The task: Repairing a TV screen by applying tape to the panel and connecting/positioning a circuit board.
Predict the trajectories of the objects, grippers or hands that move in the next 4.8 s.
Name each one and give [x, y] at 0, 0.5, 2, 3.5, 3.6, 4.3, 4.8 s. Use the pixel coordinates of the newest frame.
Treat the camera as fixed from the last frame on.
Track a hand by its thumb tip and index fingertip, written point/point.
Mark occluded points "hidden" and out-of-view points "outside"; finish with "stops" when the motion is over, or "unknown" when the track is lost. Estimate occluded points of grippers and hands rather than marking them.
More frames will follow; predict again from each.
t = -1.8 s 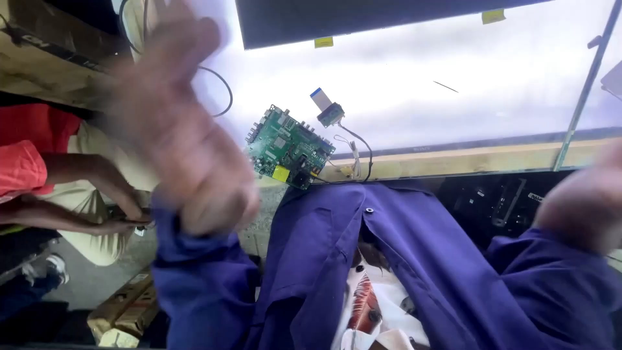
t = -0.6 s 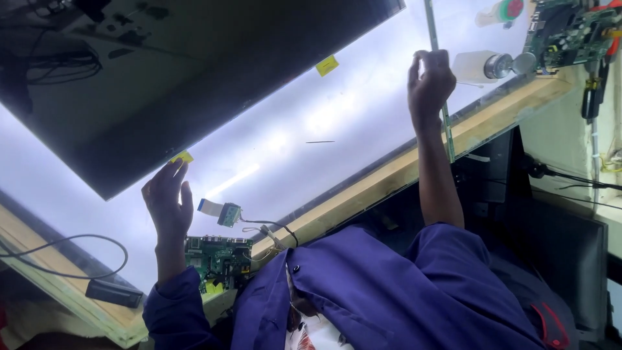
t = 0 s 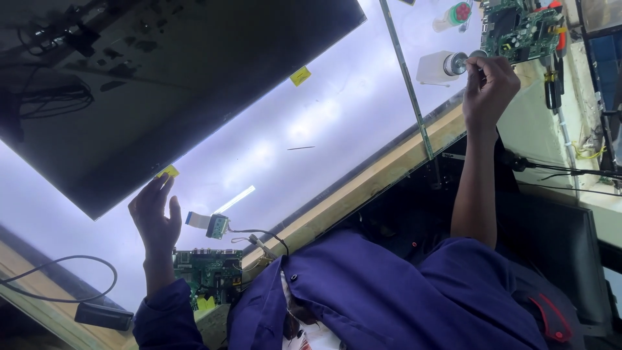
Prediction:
small cotton wad: [467, 61] [458, 64] [136, 187] [142, 188] stops
left hand: [171, 196]/[171, 179] [168, 197]/[167, 179] [139, 197]/[139, 195] [136, 197]/[136, 192] [137, 190]/[131, 190] [150, 183]/[131, 182] [154, 183]/[132, 182]
right hand: [473, 58]/[468, 60] [464, 68]/[460, 65] [139, 186]/[135, 187] [141, 188]/[146, 189] [145, 186]/[149, 188] stops

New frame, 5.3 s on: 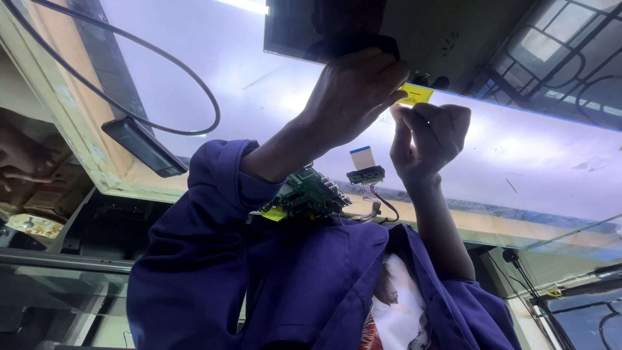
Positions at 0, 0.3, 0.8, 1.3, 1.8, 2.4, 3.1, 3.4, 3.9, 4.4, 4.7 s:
small cotton wad: [395, 107] [396, 108] [400, 115] [399, 105] [420, 116] [416, 114] [426, 116] [426, 118] [426, 116] [434, 111] [438, 127]
left hand: [400, 95]/[394, 83] [398, 93]/[392, 83] [397, 95]/[395, 84] [398, 95]/[393, 84] [400, 93]/[397, 85] [417, 97]/[400, 84] [422, 96]/[407, 77] [426, 98]/[413, 64] [427, 95]/[412, 65] [429, 95]/[411, 71] [435, 103]/[417, 80]
right hand: [402, 105]/[400, 115] [405, 106]/[402, 118] [410, 109]/[405, 123] [403, 105]/[402, 112] [427, 116]/[424, 121] [424, 112]/[417, 120] [435, 116]/[426, 123] [433, 117]/[428, 126] [437, 115]/[426, 124] [436, 111]/[432, 119] [446, 127]/[437, 139]

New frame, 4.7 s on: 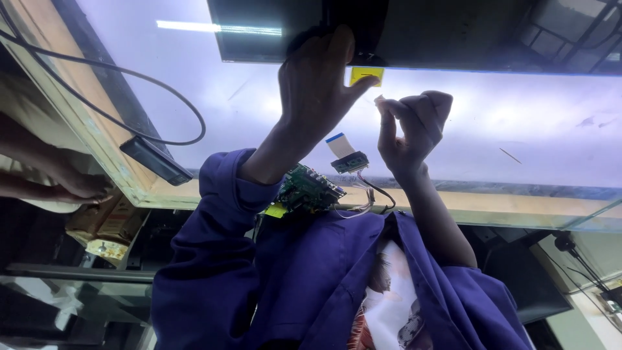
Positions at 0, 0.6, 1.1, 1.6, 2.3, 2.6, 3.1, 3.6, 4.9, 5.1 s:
small cotton wad: [380, 100] [615, 160] outside outside outside outside outside outside outside outside
left hand: [379, 79]/[345, 60] [539, 81]/[527, 76] outside outside outside outside outside outside outside outside
right hand: [387, 98]/[382, 112] [618, 155]/[616, 165] outside outside outside outside outside outside outside outside

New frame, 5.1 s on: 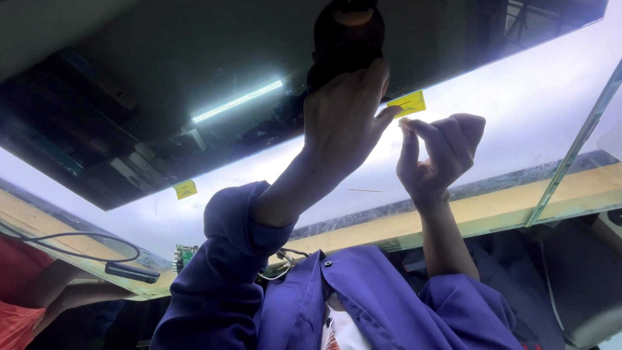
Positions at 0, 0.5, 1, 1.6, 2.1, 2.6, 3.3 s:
small cotton wad: [404, 122] [405, 117] [415, 130] [423, 122] [418, 117] [417, 111] [434, 117]
left hand: [399, 107]/[378, 94] [398, 106]/[377, 95] [404, 113]/[392, 100] [417, 105]/[396, 95] [416, 102]/[395, 96] [417, 101]/[393, 93] [412, 107]/[392, 98]
right hand: [411, 120]/[406, 126] [412, 116]/[408, 120] [425, 130]/[425, 133] [432, 119]/[430, 122] [426, 116]/[421, 117] [426, 112]/[423, 112] [448, 125]/[440, 129]

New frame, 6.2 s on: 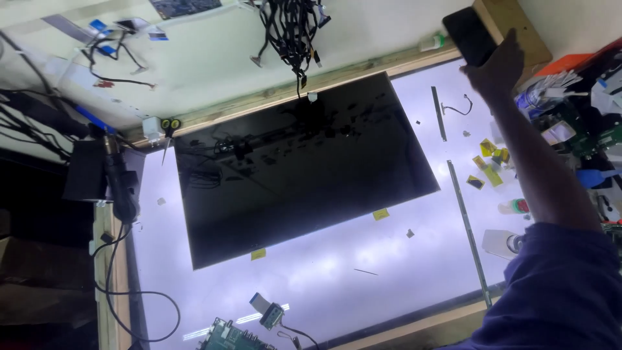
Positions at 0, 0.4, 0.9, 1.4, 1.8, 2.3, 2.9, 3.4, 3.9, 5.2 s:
black smartphone: [470, 36] [314, 222] [264, 320] outside outside outside outside outside outside hidden
right hand: [462, 66]/[516, 27] [295, 321]/[304, 265] outside outside outside outside outside outside outside [405, 333]/[394, 316]

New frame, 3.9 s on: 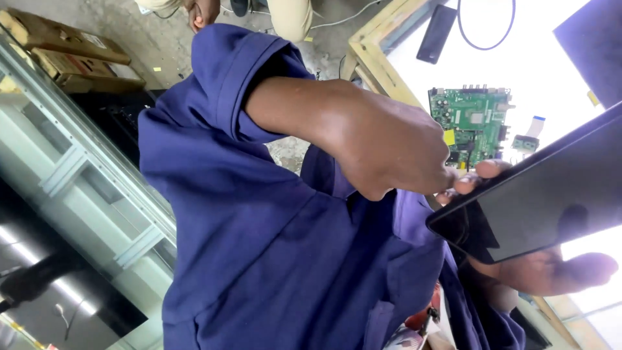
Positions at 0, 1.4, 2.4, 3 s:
black smartphone: [539, 194] hidden [360, 220] [360, 220]
long narrow green circuit strip: outside outside outside [521, 164]
left hand: [384, 169]/[387, 167] [474, 174]/[462, 172] [613, 163]/[598, 161] [560, 148]/[596, 115]
right hand: [522, 216]/[442, 131] outside [603, 246]/[611, 241] [557, 236]/[559, 227]

